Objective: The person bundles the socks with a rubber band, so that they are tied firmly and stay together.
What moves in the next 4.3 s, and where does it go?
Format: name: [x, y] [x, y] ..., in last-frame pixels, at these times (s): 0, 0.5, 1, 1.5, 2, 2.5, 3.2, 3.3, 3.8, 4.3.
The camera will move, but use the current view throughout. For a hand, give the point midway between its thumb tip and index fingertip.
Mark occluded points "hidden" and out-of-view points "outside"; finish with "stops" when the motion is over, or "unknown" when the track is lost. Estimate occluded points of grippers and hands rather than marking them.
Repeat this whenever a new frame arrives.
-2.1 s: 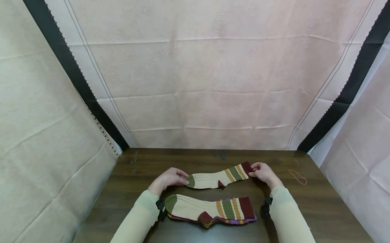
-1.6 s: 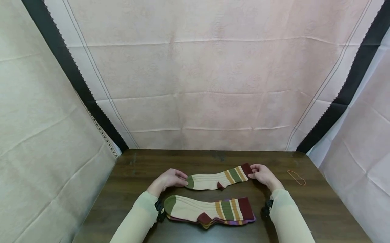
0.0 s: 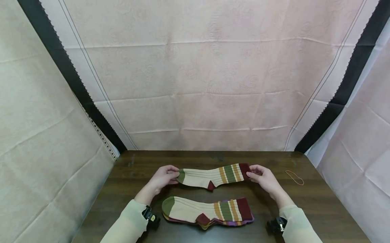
cream striped sock with green toe: [212, 178] [207, 178] [207, 189] [206, 206] [206, 208] [206, 209] [206, 209] [206, 209] [205, 208] hidden
left hand: [178, 173] [172, 167] [170, 173] [170, 187] [170, 195] [168, 203] [169, 204] [169, 204] [169, 198] [211, 199]
right hand: [245, 171] [244, 174] [244, 185] [244, 199] [244, 203] [244, 207] [244, 206] [244, 207] [241, 205] [239, 200]

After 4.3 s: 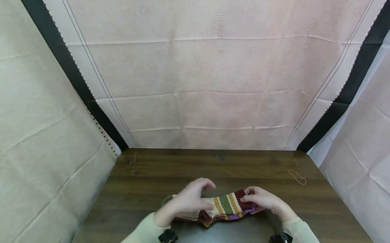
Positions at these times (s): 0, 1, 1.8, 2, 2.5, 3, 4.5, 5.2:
stack of multicolored socks: [210, 211] [207, 207] [208, 201] [206, 193] stops
orange rubber band: [297, 177] [297, 177] [297, 177] [297, 177] [297, 177] hidden [286, 175] [270, 184]
left hand: [213, 198] [230, 212] [222, 196] [218, 191] [220, 198] stops
right hand: [241, 198] [239, 192] [238, 191] [236, 189] [238, 190] [277, 173] [285, 173] [268, 178]

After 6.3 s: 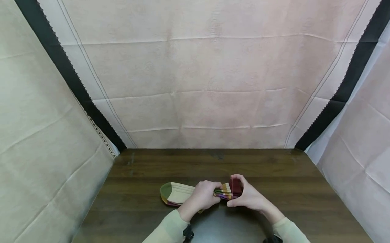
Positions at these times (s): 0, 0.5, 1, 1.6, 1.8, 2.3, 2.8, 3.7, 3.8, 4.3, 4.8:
orange rubber band: [232, 189] [225, 193] [222, 190] [217, 184] [215, 184] [218, 186] [215, 177] [224, 179] [223, 180] [221, 180] [228, 188]
left hand: [220, 195] [222, 191] [217, 187] [209, 171] [209, 170] [209, 171] [202, 166] [208, 172] [207, 171] [207, 173] [217, 187]
right hand: [229, 189] [222, 190] [227, 186] [222, 184] [216, 197] [217, 207] [227, 177] [233, 176] stops

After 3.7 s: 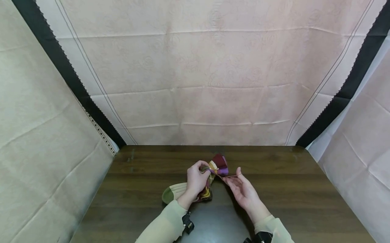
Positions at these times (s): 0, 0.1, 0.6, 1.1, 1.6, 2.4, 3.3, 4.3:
orange rubber band: [224, 177] [223, 178] [222, 177] [229, 185] [229, 190] [229, 196] [229, 193] [228, 189]
left hand: [208, 169] [207, 168] [208, 170] [217, 184] [222, 194] [219, 198] [218, 195] [218, 193]
right hand: [233, 173] [231, 174] [229, 174] [231, 173] [229, 187] [228, 192] [228, 190] [231, 180]

